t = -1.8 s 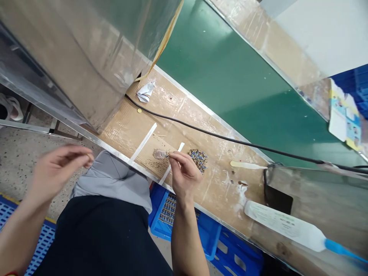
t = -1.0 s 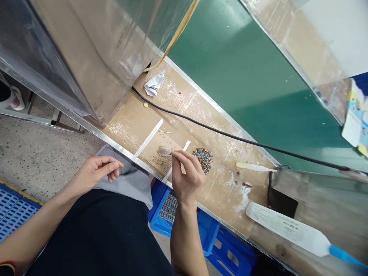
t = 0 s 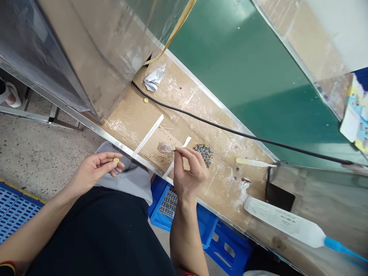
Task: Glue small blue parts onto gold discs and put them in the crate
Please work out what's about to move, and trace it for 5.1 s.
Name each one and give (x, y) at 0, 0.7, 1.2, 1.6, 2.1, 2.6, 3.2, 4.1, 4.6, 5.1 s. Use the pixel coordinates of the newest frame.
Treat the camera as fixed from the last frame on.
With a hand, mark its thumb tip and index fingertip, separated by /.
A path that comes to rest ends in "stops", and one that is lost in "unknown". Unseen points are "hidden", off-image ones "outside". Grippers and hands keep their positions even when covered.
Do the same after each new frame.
small gold disc: (116, 160) (116, 160) (130, 162) (149, 165) (149, 165) (149, 166) (149, 169) (151, 171) (151, 173) (154, 178)
small blue and brass part: (174, 150) (174, 151) (176, 150) (174, 166) (167, 168) (173, 170) (159, 171) (156, 172) (154, 172) (157, 178)
left hand: (119, 162)/(122, 157) (119, 161)/(122, 157) (134, 164)/(136, 158) (153, 169)/(156, 159) (151, 166)/(158, 162) (149, 170)/(151, 170) (153, 175)/(161, 167) (152, 175)/(162, 165) (151, 174)/(159, 167) (153, 178)/(164, 172)
right hand: (179, 152)/(176, 149) (179, 151)/(175, 150) (181, 151)/(177, 149) (179, 169)/(179, 166) (170, 171)/(171, 169) (178, 171)/(178, 169) (164, 174)/(164, 173) (159, 175)/(161, 173) (157, 177)/(156, 175) (157, 185)/(155, 188)

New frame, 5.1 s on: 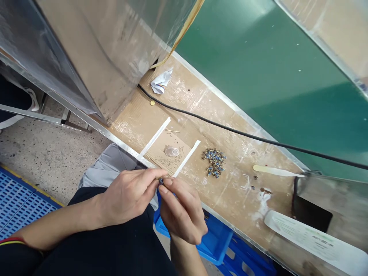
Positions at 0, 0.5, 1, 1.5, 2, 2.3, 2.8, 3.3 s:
small gold disc: (158, 181) (161, 186) (163, 187) hidden hidden hidden hidden hidden
left hand: (157, 181)/(169, 175) (154, 178)/(167, 177) (156, 180)/(181, 171) (170, 188)/(170, 169) (170, 195)/(169, 173) (166, 194)/(167, 174) (165, 192)/(166, 173) (159, 185)/(161, 174)
right hand: (161, 189)/(159, 192) (166, 179)/(169, 180) (164, 180)/(168, 181) (174, 196)/(176, 194) (194, 218)/(195, 222) (184, 215)/(187, 218) (185, 219)/(189, 223) (221, 175)/(216, 176)

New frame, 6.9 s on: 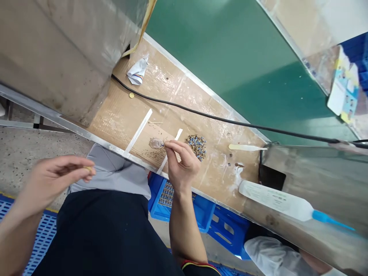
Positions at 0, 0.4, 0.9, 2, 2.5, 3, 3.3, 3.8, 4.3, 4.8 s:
small gold disc: (88, 169) (106, 167) (105, 166) (108, 167) (113, 166) (132, 166) (136, 167) (138, 170) stops
small blue and brass part: (163, 146) (163, 145) (163, 146) (165, 147) (166, 145) (168, 154) (149, 169) (144, 170) (143, 172) (141, 172)
left hand: (93, 170)/(94, 165) (109, 170)/(110, 164) (109, 168)/(110, 162) (111, 170)/(112, 164) (117, 170)/(118, 162) (134, 170)/(138, 161) (138, 171)/(145, 163) (141, 171)/(138, 169) stops
right hand: (169, 147)/(164, 145) (168, 147)/(163, 145) (168, 149)/(163, 145) (170, 147)/(166, 146) (171, 147)/(166, 145) (171, 156)/(171, 153) (155, 169)/(155, 167) (149, 173)/(148, 172) (148, 173)/(146, 173) (146, 174)/(144, 173)

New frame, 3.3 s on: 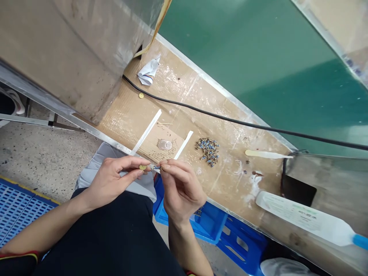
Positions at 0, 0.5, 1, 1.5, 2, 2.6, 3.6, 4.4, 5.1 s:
small gold disc: (143, 167) (144, 170) (143, 171) (143, 172) (147, 177) (151, 183) hidden hidden hidden
small blue and brass part: (156, 169) (151, 170) (149, 172) (148, 172) (145, 171) (151, 182) hidden hidden hidden
left hand: (144, 171)/(151, 163) (147, 171)/(145, 169) (148, 172)/(144, 170) (147, 170)/(147, 170) (145, 170)/(150, 168) (145, 173)/(152, 172) (157, 175)/(163, 164) (157, 180)/(158, 162) (153, 177)/(153, 160)
right hand: (162, 170)/(162, 168) (156, 174)/(155, 172) (154, 174)/(152, 173) (153, 174)/(151, 173) (148, 176)/(148, 175) (154, 184)/(157, 183) (155, 181)/(163, 181) (185, 204)/(188, 205) (182, 205)/(186, 207)

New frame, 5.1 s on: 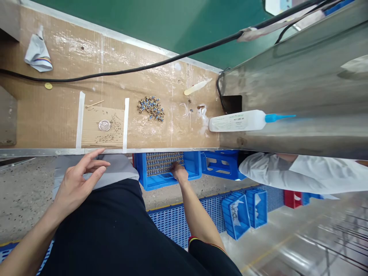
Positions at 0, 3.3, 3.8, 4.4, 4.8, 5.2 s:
small blue and brass part: hidden (129, 124) (113, 132) (106, 128) (104, 129) (104, 131)
right hand: (169, 168)/(173, 167) (134, 127)/(130, 126) (119, 132)/(114, 130) (113, 128)/(105, 128) (113, 130)/(102, 129) (113, 131)/(101, 131)

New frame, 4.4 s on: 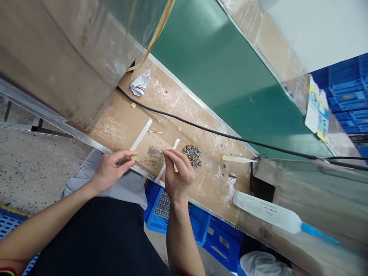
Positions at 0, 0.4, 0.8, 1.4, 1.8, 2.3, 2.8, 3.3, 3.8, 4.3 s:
small gold disc: (134, 158) (134, 158) (134, 158) (134, 158) (134, 158) (134, 158) (134, 158) (143, 169) (145, 173) (145, 174)
small blue and brass part: (162, 153) (161, 153) (160, 154) (164, 156) (162, 155) (164, 155) (163, 156) (156, 170) (150, 176) (149, 177)
left hand: (135, 162)/(138, 155) (136, 162)/(137, 155) (136, 162)/(138, 155) (136, 162)/(138, 155) (137, 162)/(138, 155) (136, 162)/(138, 155) (136, 162)/(138, 155) (146, 173)/(149, 164) (146, 178)/(155, 169) (146, 178)/(155, 168)
right hand: (167, 156)/(162, 152) (167, 158)/(160, 153) (166, 158)/(159, 153) (170, 157)/(166, 154) (168, 158)/(164, 154) (169, 158)/(164, 155) (168, 158)/(164, 155) (162, 173)/(161, 170) (155, 177)/(152, 176) (155, 179)/(151, 178)

